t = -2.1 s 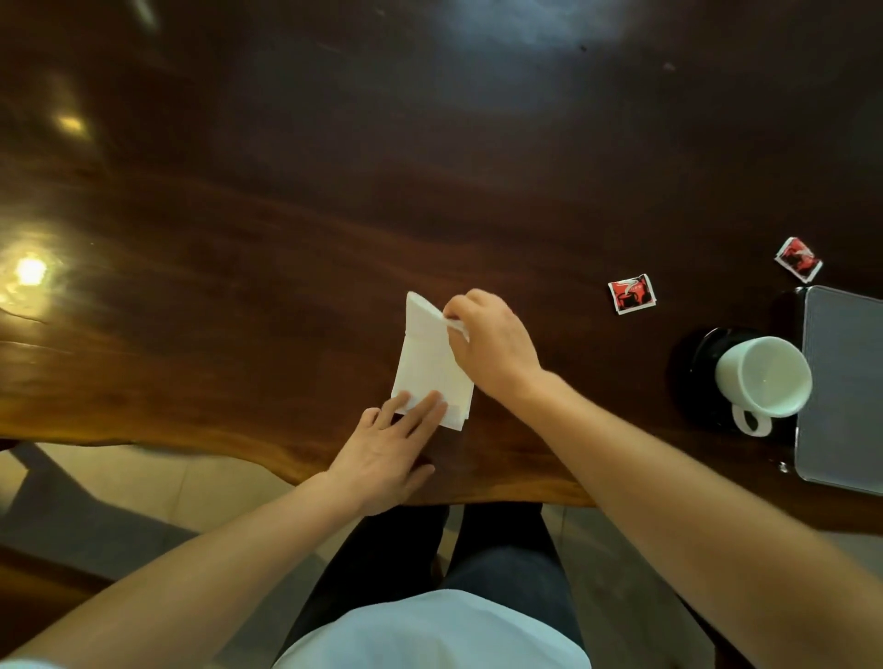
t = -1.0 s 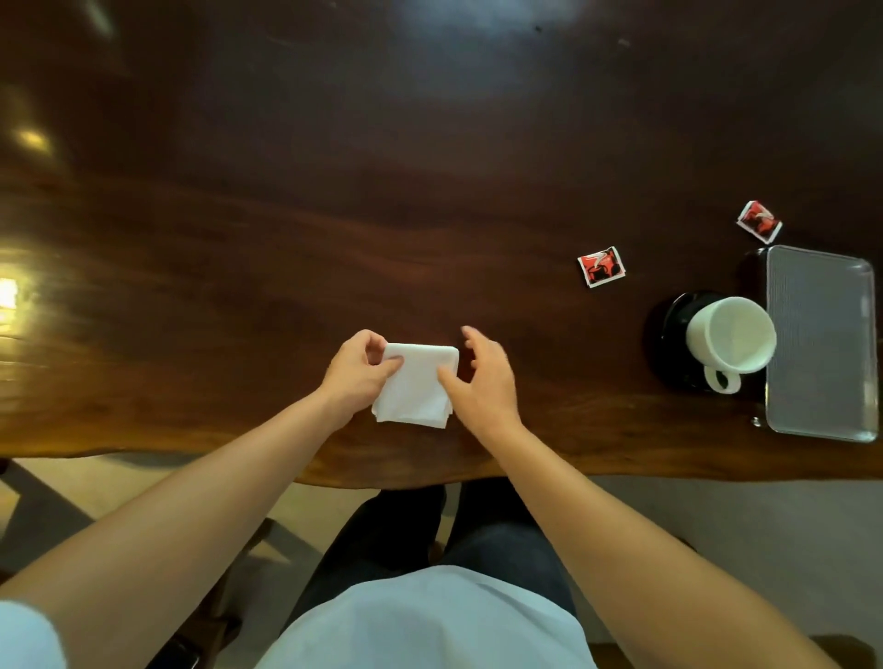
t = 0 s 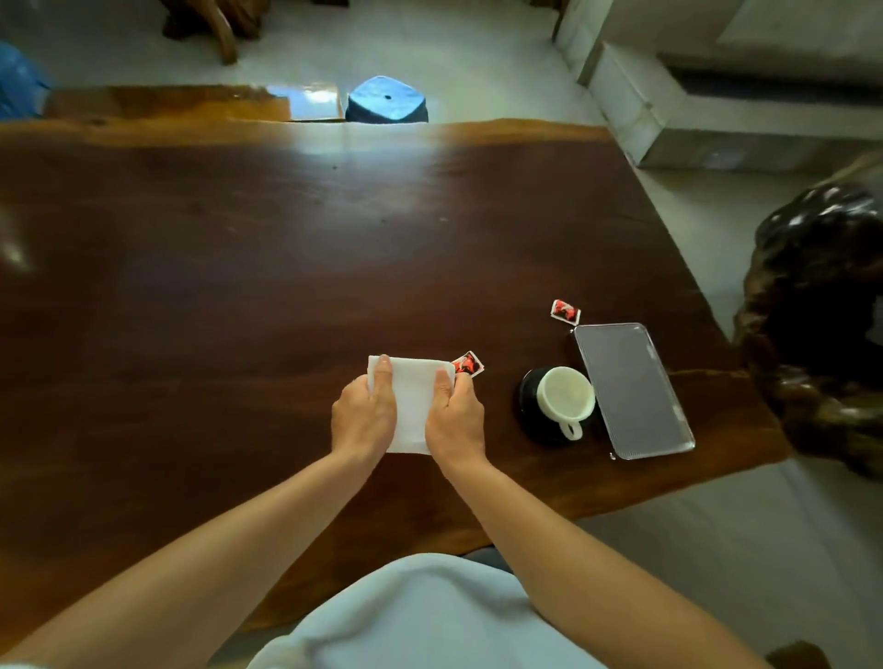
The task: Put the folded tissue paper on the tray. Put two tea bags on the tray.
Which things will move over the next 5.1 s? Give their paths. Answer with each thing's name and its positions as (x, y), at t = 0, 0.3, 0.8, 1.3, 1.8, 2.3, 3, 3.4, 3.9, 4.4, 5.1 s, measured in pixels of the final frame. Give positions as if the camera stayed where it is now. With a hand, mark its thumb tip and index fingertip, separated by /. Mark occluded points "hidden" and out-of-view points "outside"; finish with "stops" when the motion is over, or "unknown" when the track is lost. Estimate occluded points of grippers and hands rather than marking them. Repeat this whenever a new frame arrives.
white tissue paper: (413, 403) (472, 385) (612, 360) (648, 359) (647, 359) (645, 354) (619, 350) stops
left hand: (382, 356)/(394, 390) (440, 337)/(450, 377) (576, 318)/(591, 353) (629, 316)/(628, 342) (625, 325)/(631, 347) (621, 319)/(630, 345) (616, 365)/(594, 355) (605, 362)/(583, 348) (601, 356)/(589, 346) (589, 343)/(586, 336) (477, 364)/(465, 353)
right hand: (441, 366)/(438, 379) (507, 349)/(497, 366) (639, 318)/(631, 344) (662, 318)/(654, 337) (653, 325)/(647, 339) (659, 323)/(649, 344) (641, 344)/(633, 338) (644, 344)/(630, 342) (654, 349)/(649, 341) (626, 342)/(617, 333) (573, 317)/(563, 306)

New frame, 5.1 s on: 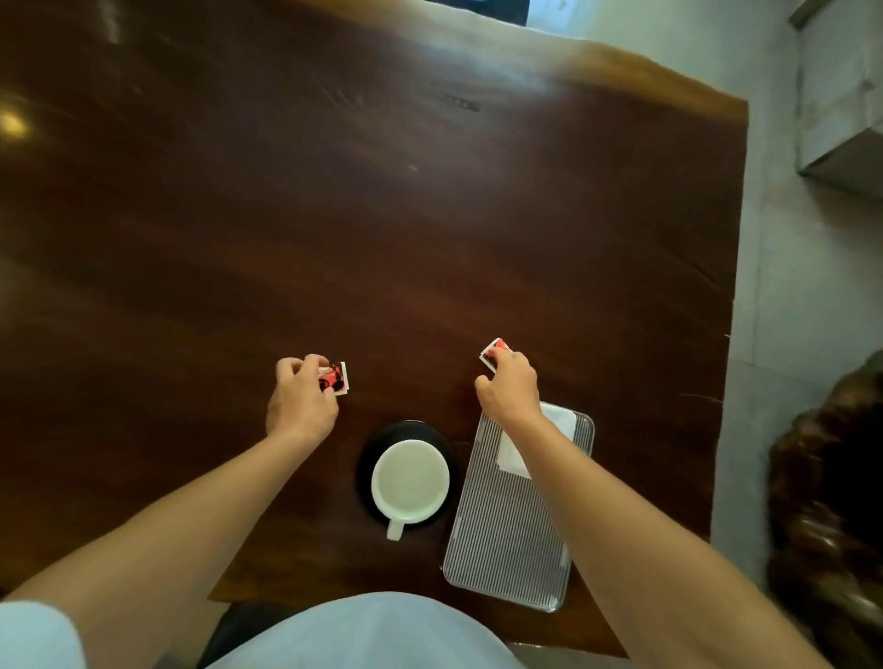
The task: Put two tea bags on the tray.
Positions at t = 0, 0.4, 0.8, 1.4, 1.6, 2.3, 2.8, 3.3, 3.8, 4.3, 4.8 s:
red and black tea bag: (328, 378) (334, 379) (346, 392) (418, 422) (432, 435) (438, 480) (436, 485) (449, 504) (480, 510) (488, 513) (485, 526)
red and black tea bag: (497, 355) (496, 358) (483, 367) (461, 419) (457, 444) (476, 468) (453, 480) (460, 487) (488, 491) (511, 515) (541, 537)
left hand: (327, 387)/(323, 366) (333, 382)/(320, 367) (344, 392)/(338, 389) (430, 422)/(429, 420) (436, 458)/(437, 433) (451, 493)/(447, 476) (456, 491)/(428, 477) (468, 536)/(475, 504) (500, 521)/(508, 528) (503, 539)/(507, 522) (483, 557)/(493, 532)
right hand: (486, 377)/(491, 353) (498, 362)/(492, 343) (489, 359)/(486, 352) (463, 419)/(459, 414) (460, 445)/(455, 437) (483, 488)/(480, 474) (444, 509)/(443, 491) (477, 502)/(476, 492) (492, 521)/(484, 507) (517, 536)/(516, 524) (546, 567)/(551, 540)

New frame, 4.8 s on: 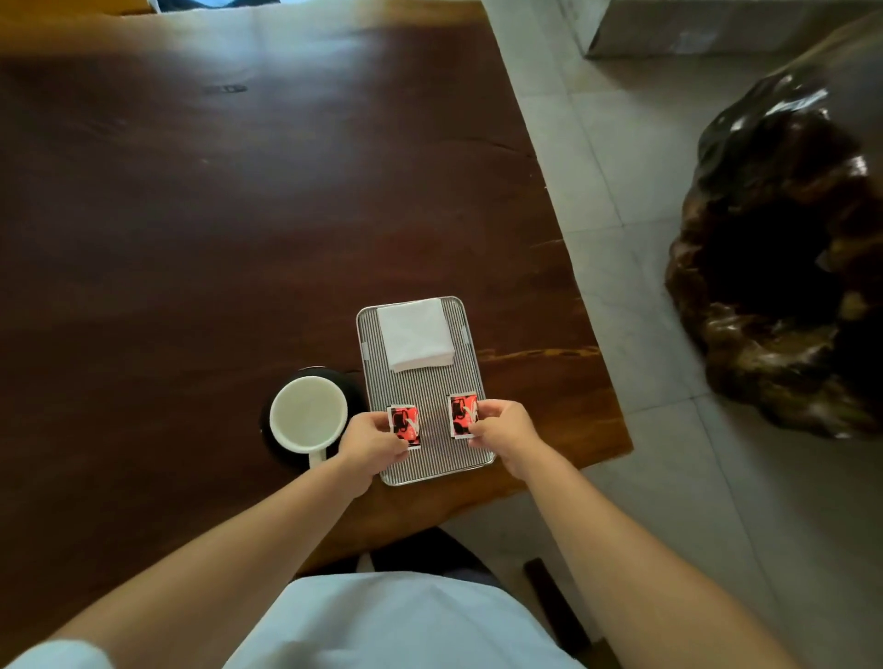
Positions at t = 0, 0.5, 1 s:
right hand: (468, 430)/(467, 410) (461, 421)/(465, 413) (454, 427)/(445, 400)

